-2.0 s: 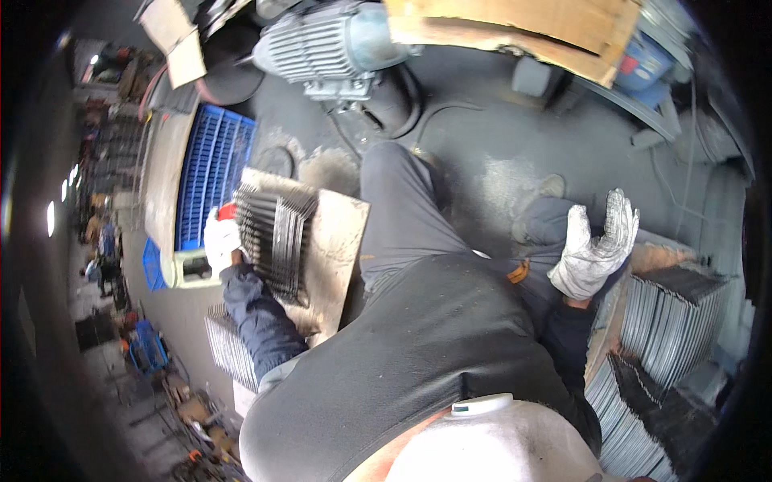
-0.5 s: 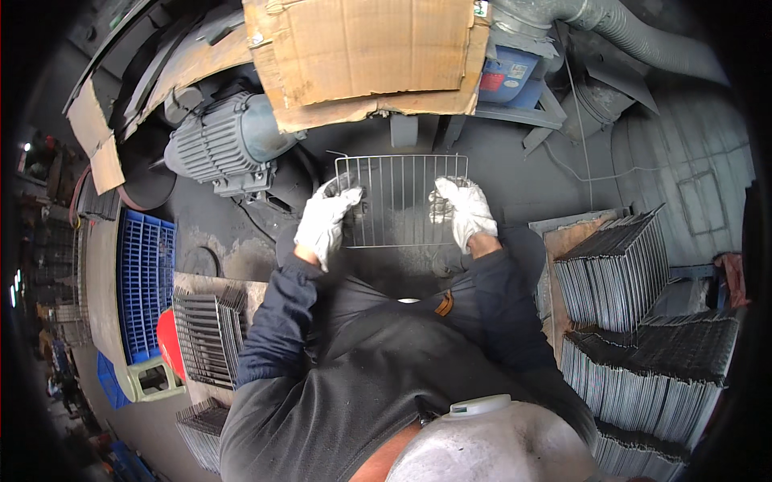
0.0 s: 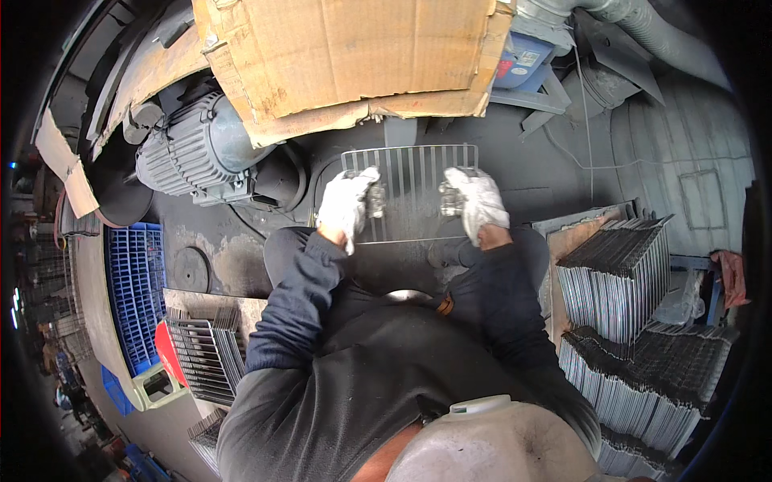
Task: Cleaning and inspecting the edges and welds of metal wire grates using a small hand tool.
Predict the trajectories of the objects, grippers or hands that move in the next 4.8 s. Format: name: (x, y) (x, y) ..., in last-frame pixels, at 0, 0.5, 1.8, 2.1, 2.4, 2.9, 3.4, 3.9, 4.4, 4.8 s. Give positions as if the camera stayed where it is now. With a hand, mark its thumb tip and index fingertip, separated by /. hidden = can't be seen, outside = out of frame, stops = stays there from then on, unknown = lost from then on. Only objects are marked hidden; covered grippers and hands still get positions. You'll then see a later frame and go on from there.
metal wire grate: (410, 194) (423, 192) (384, 199) (448, 197) (379, 201) (401, 197) (426, 181) (381, 188) (425, 221) (422, 231)
left hand: (374, 170)/(375, 178) (381, 172)/(385, 174) (350, 200)/(356, 196) (404, 199)/(408, 198) (348, 203)/(349, 202) (361, 202)/(358, 189) (390, 180)/(384, 179) (353, 194)/(348, 192) (379, 227)/(375, 212) (374, 236)/(366, 214)
right hand: (449, 170)/(450, 172) (460, 170)/(460, 177) (423, 170)/(424, 175) (481, 176)/(480, 186) (418, 172)/(418, 174) (446, 189)/(449, 169) (460, 166)/(459, 163) (419, 170)/(421, 171) (470, 214)/(475, 196) (473, 232)/(480, 201)

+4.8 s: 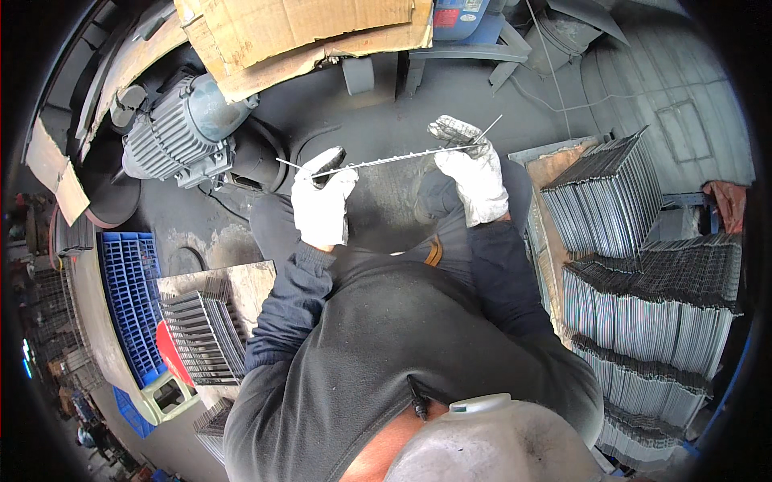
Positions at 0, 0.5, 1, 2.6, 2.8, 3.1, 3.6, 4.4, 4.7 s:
metal wire grate: (392, 159) (387, 161) (372, 154) (373, 122) (371, 122) (375, 146) (363, 178) (389, 187) (431, 106)
left hand: (347, 172)/(337, 154) (345, 172)/(338, 162) (325, 151)/(338, 145) (323, 136)/(336, 131) (315, 134)/(333, 129) (324, 164)/(334, 151) (313, 201)/(324, 185) (360, 208)/(363, 178) (328, 166)/(281, 144)
right hand: (442, 152)/(444, 124) (431, 147)/(432, 129) (418, 141)/(411, 135) (427, 103)/(417, 106) (430, 106)/(415, 110) (444, 144)/(433, 138) (426, 169)/(420, 149) (422, 192)/(421, 150) (459, 140)/(453, 123)

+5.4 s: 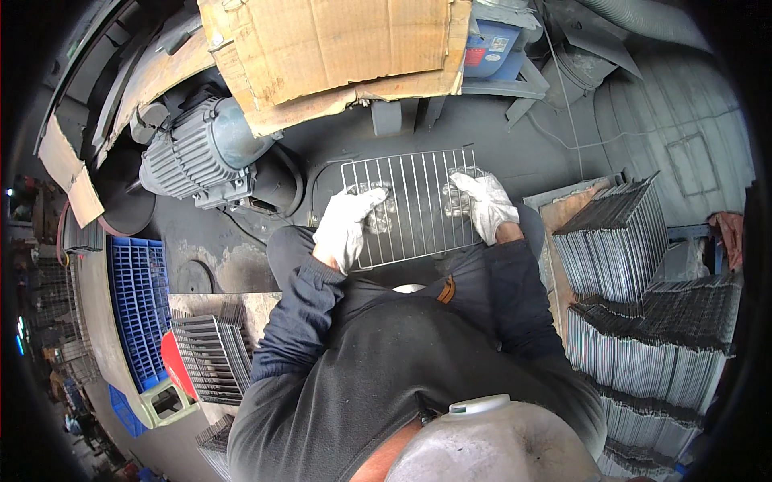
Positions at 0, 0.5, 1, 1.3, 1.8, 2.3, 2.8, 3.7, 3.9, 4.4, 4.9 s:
metal wire grate: (413, 206) (397, 180) (420, 172) (404, 181) (406, 180) (423, 178) (432, 177) (362, 186) (443, 178) (382, 170) (441, 214)
left hand: (380, 194)/(386, 194) (358, 169)/(361, 171) (383, 158)/(388, 164) (362, 172)/(369, 169) (368, 165)/(369, 166) (382, 164)/(386, 166) (393, 166)/(394, 166) (328, 172)/(338, 173) (395, 159)/(405, 158) (340, 162)/(351, 161) (398, 207)/(398, 195)
right hand: (453, 176)/(449, 178) (435, 148)/(435, 154) (457, 140)/(458, 142) (441, 165)/(440, 167) (445, 158)/(442, 163) (458, 156)/(460, 161) (465, 156)/(465, 158) (408, 161)/(407, 157) (477, 155)/(473, 155) (418, 148)/(415, 154) (493, 209)/(490, 193)

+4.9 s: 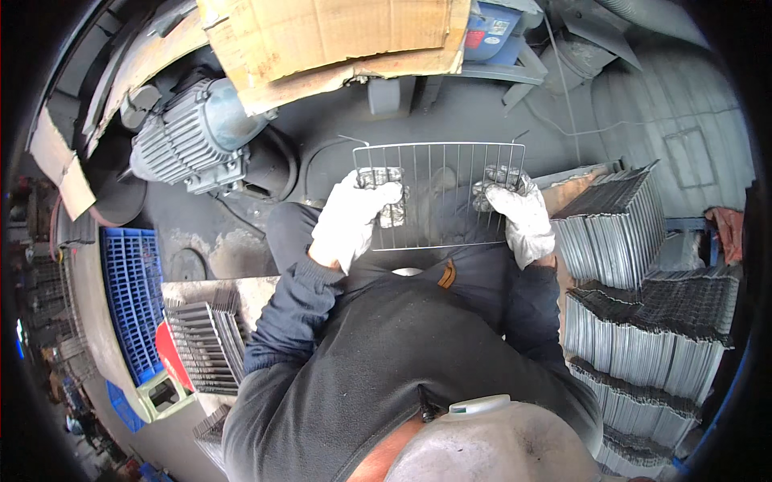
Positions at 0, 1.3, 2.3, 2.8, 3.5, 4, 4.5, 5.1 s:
metal wire grate: (439, 194) (375, 154) (432, 171) (410, 197) (402, 191) (665, 186) (648, 197) (637, 205)
left hand: (395, 187)/(395, 175) (350, 161)/(339, 164) (384, 175)/(373, 149) (379, 196)/(376, 188) (364, 196)/(370, 201) (337, 190)/(348, 189) (379, 198)/(379, 203) (380, 210)/(389, 210)
right hand: (492, 190)/(489, 173) (409, 127)/(412, 126) (486, 182)/(488, 157) (444, 170)/(444, 168) (434, 196)/(428, 193) (643, 231)/(659, 210) (682, 222)/(690, 204) (669, 227)/(672, 216)

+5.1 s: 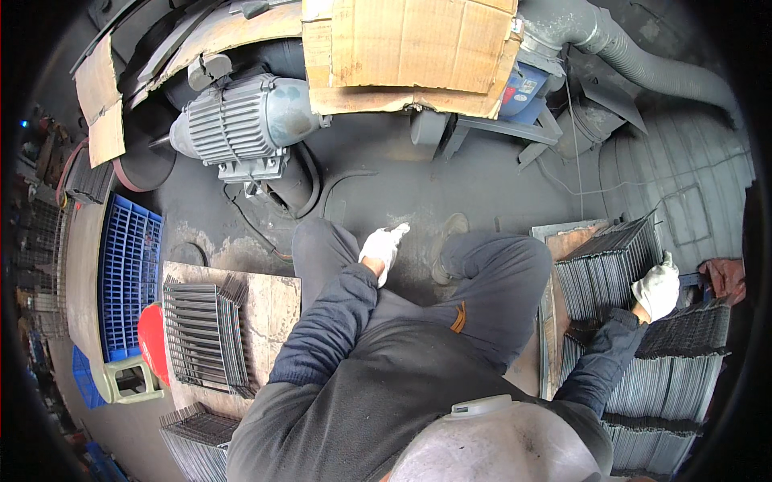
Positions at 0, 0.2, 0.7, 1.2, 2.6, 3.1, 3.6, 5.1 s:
left hand: (396, 240)/(403, 243) (378, 245)/(391, 233) (395, 232)/(392, 236) (405, 237)/(396, 242) (410, 242)/(402, 253) (294, 286)/(282, 265) (165, 319)/(160, 324) (149, 314)/(151, 316)
right hand: (664, 266)/(666, 256) (658, 255)/(661, 241) (662, 268)/(668, 253) (653, 284)/(665, 266) (520, 246)/(544, 223) (400, 232)/(405, 235) (404, 236)/(411, 236) (408, 234)/(406, 237)

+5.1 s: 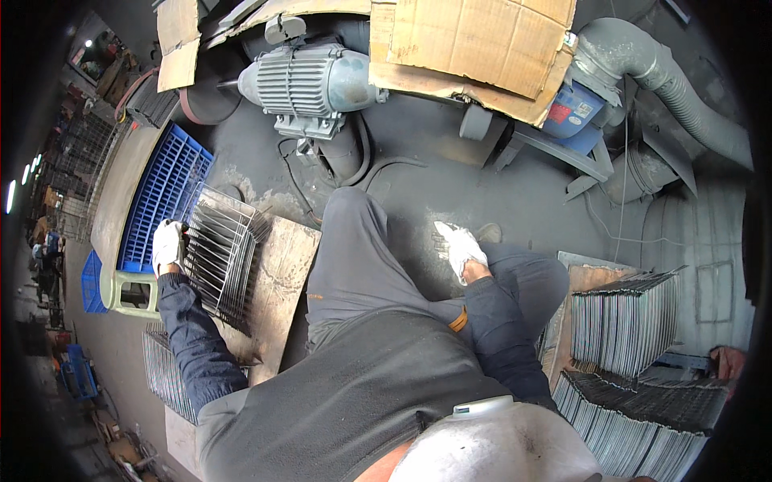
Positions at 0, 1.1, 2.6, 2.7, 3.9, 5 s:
metal wire grate: (212, 255) (402, 233) (450, 178) (445, 178) (441, 175) (494, 189)
left hand: (176, 225)/(178, 229) (400, 196)/(398, 188) (428, 162)/(425, 166) (420, 160)/(419, 165) (415, 154)/(414, 158) (469, 159)/(466, 165)
right hand: (440, 225)/(438, 230) (439, 215)/(436, 208) (484, 170)/(486, 172) (476, 169)/(477, 169) (473, 167)/(475, 168) (526, 180)/(527, 180)

